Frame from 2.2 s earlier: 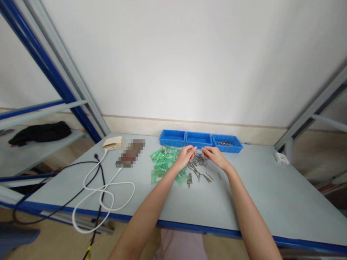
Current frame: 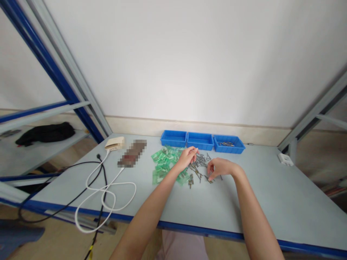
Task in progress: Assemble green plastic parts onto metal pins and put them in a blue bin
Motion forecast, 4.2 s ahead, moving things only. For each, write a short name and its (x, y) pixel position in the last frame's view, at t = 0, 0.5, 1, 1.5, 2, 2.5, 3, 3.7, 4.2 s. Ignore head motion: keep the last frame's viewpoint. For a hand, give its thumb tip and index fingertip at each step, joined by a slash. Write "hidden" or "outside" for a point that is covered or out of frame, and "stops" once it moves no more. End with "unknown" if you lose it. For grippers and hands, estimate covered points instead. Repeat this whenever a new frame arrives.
metal pin: (209, 180) (207, 168) (202, 155) (201, 153) (202, 151) (201, 150) (202, 150) (226, 144) hidden
left hand: (198, 149)/(199, 155) (200, 151)/(200, 157) (204, 156)/(201, 161) (201, 152)/(200, 157) stops
right hand: (208, 178)/(210, 175) (210, 173)/(209, 173) (203, 158)/(203, 158) (203, 155)/(204, 156) (204, 151)/(205, 155) (205, 149)/(206, 153) (205, 150)/(205, 153) (229, 143)/(227, 147) (211, 171)/(209, 166)

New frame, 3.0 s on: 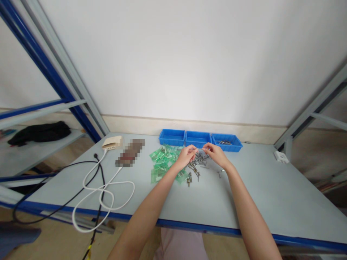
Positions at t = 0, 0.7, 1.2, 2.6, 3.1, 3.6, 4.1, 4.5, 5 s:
metal pin: (200, 149) (223, 143) hidden hidden hidden hidden hidden hidden hidden
metal pin: hidden (204, 167) (204, 167) (199, 149) (199, 149) (199, 149) (199, 149) (220, 139) hidden
right hand: (203, 149)/(203, 151) (227, 141)/(224, 146) (209, 169)/(207, 164) (202, 150)/(205, 155) (202, 150)/(203, 153) (202, 149)/(203, 153) (202, 149)/(204, 154) (222, 137)/(219, 142) (217, 152)/(219, 152)

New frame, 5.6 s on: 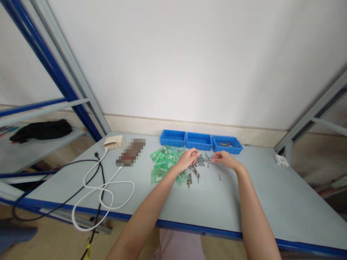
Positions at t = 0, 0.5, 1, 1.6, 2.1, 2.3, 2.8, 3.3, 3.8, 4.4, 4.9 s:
metal pin: (211, 160) (203, 156) (200, 151) (200, 150) (200, 151) (209, 145) (223, 145) hidden hidden hidden hidden
metal pin: hidden (197, 173) (197, 173) (197, 173) (197, 173) (197, 173) (197, 173) (198, 173) (197, 166) (202, 156) (201, 151)
right hand: (212, 161)/(213, 162) (206, 155)/(207, 160) (203, 154)/(204, 156) (202, 150)/(204, 154) (202, 151)/(204, 157) (212, 145)/(212, 153) (220, 145)/(223, 145) (201, 175)/(200, 175) (198, 170)/(198, 172) (204, 157)/(205, 161) (203, 151)/(207, 158)

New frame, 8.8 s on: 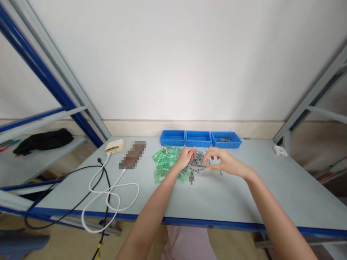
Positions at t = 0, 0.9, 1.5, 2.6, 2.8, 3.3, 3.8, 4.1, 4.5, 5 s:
metal pin: hidden (198, 164) (201, 155) (204, 151) (203, 151) (203, 151) (216, 136) hidden hidden hidden
metal pin: hidden hidden hidden hidden hidden hidden hidden hidden (199, 159) (199, 151)
left hand: (195, 148)/(195, 158) (196, 148)/(195, 158) (201, 153)/(197, 159) (202, 151)/(201, 154) (202, 150)/(199, 156) (202, 151)/(200, 156) (196, 145)/(194, 155) (193, 144)/(192, 153) (195, 147)/(193, 153) (198, 151)/(196, 154)
right hand: (204, 172)/(203, 166) (200, 163)/(199, 164) (204, 157)/(203, 159) (206, 151)/(206, 154) (205, 152)/(205, 155) (206, 151)/(206, 157) (216, 137)/(217, 144) (205, 155)/(206, 155) (199, 160)/(200, 162) (203, 153)/(201, 154)

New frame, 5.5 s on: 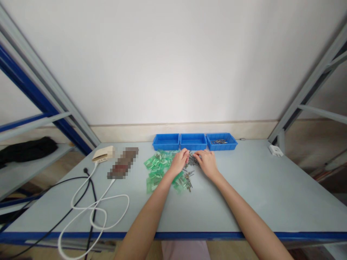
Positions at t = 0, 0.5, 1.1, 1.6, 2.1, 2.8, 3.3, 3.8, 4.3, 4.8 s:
metal pin: (191, 153) (194, 151) (193, 151) (193, 152) (218, 143) hidden hidden hidden hidden hidden
metal pin: hidden hidden hidden hidden hidden (187, 164) (188, 156) (194, 152) stops
right hand: (194, 154)/(194, 157) (197, 151)/(196, 154) (197, 151)/(196, 155) (196, 152)/(196, 157) (215, 143)/(217, 145) (188, 166)/(188, 167) (188, 159)/(188, 161) (196, 150)/(197, 151) (195, 153)/(195, 157) (195, 152)/(196, 159)

